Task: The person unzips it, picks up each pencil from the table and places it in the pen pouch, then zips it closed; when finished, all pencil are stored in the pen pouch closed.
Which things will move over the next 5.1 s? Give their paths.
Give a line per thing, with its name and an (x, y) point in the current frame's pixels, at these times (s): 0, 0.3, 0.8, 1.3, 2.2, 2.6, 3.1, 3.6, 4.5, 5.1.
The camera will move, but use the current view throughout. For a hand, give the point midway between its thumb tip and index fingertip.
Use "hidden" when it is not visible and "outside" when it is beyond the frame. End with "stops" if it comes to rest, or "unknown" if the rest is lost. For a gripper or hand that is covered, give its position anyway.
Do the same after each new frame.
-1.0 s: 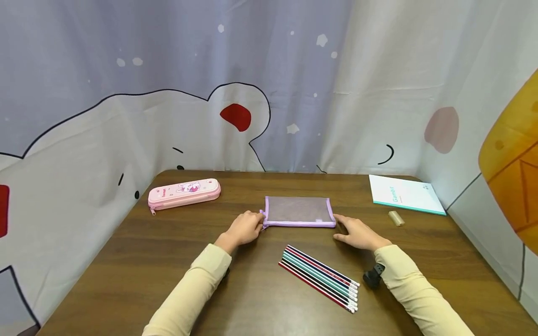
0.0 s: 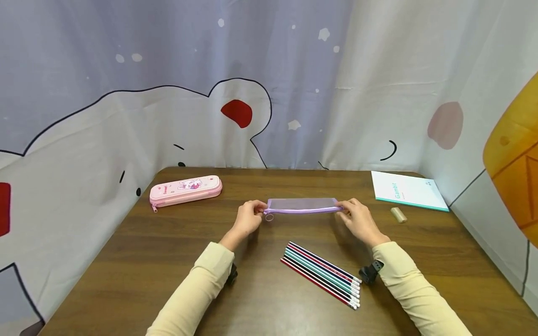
purple mesh zipper pouch: (303, 205) (301, 205) (300, 203) (306, 200) (314, 203) (314, 205) (318, 204) (312, 204) (300, 202) (300, 200)
left hand: (261, 210) (262, 207) (261, 200) (267, 200) (273, 201) (272, 201) (273, 201) (272, 202) (261, 198) (262, 198)
right hand: (332, 209) (331, 207) (330, 197) (280, 202) (280, 199) (279, 198) (281, 199) (292, 200) (342, 195) (343, 195)

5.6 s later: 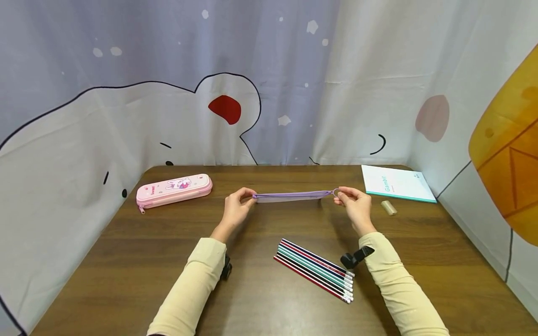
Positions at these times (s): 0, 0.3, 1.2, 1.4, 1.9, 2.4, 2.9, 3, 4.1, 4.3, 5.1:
purple mesh zipper pouch: (293, 197) (292, 197) (293, 198) (293, 198) (293, 198) (294, 199) (297, 201) (297, 201) (299, 206) (296, 206) (286, 214)
left hand: (254, 197) (254, 197) (255, 198) (255, 198) (255, 199) (256, 200) (258, 200) (261, 200) (278, 207) (283, 209) (281, 204)
right hand: (335, 190) (334, 191) (333, 194) (333, 195) (333, 196) (333, 196) (339, 193) (332, 195) (292, 212) (286, 214) (288, 230)

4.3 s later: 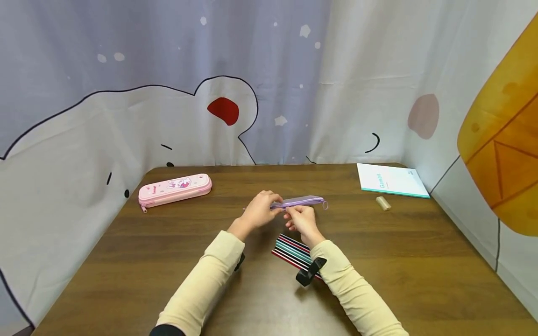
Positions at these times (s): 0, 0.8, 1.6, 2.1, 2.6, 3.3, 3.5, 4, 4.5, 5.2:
purple mesh zipper pouch: (293, 203) (283, 210) stops
dark blue striped pencil: (296, 242) (296, 242) (313, 248) (321, 237) (300, 224) (287, 217) (283, 216) (282, 212) hidden hidden
red striped pencil: (295, 245) (295, 245) (295, 245) (295, 245) (295, 245) (295, 245) (295, 245) (295, 245) (295, 245) (307, 257)
left hand: (280, 206) (278, 200) (274, 193) (274, 195) (275, 197) (279, 196) (282, 198) (284, 196) (278, 194) (275, 195)
right hand: (283, 210) (285, 226) (319, 252) (320, 237) (297, 220) (288, 209) (284, 207) (280, 203) (286, 214) (311, 254)

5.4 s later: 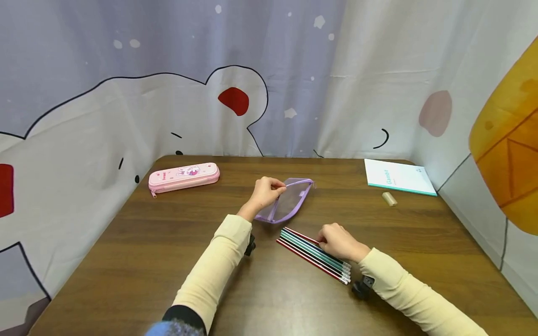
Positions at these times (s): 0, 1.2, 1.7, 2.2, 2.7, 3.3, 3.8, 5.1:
red striped pencil: (316, 243) (299, 206) (300, 202) hidden hidden hidden hidden hidden
dark striped pencil: (316, 246) (316, 246) (316, 246) (316, 246) (316, 246) (320, 240) (329, 230) (301, 198)
right hand: (318, 245) (295, 201) (295, 196) (291, 199) (307, 239) (318, 245) (325, 232) (294, 197)

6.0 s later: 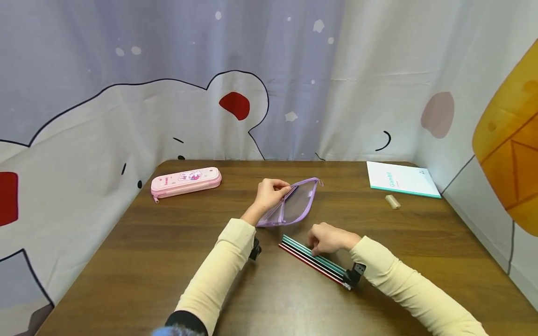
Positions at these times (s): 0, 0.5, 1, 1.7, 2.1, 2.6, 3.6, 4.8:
teal striped pencil: (316, 253) (318, 251) (320, 247) (323, 217) (303, 205) (293, 203) hidden hidden
teal striped pencil: (315, 257) (315, 257) (319, 252) (318, 241) (318, 241) (318, 241) (323, 243) (330, 214)
right hand: (309, 249) (315, 251) (314, 246) (318, 211) (302, 198) (294, 197) (313, 235) (323, 206)

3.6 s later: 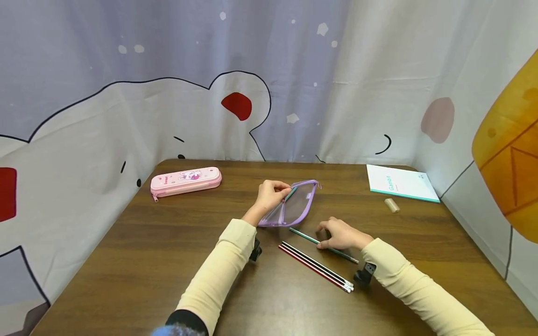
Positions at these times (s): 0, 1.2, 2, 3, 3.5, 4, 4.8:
teal striped pencil: (324, 245) (331, 216) (296, 205) hidden hidden hidden hidden
black striped pencil: (317, 262) (317, 262) (317, 262) (317, 262) (317, 262) (317, 261) (322, 243)
right hand: (313, 237) (324, 208) (296, 197) (304, 236) (316, 264) (315, 263) (322, 244)

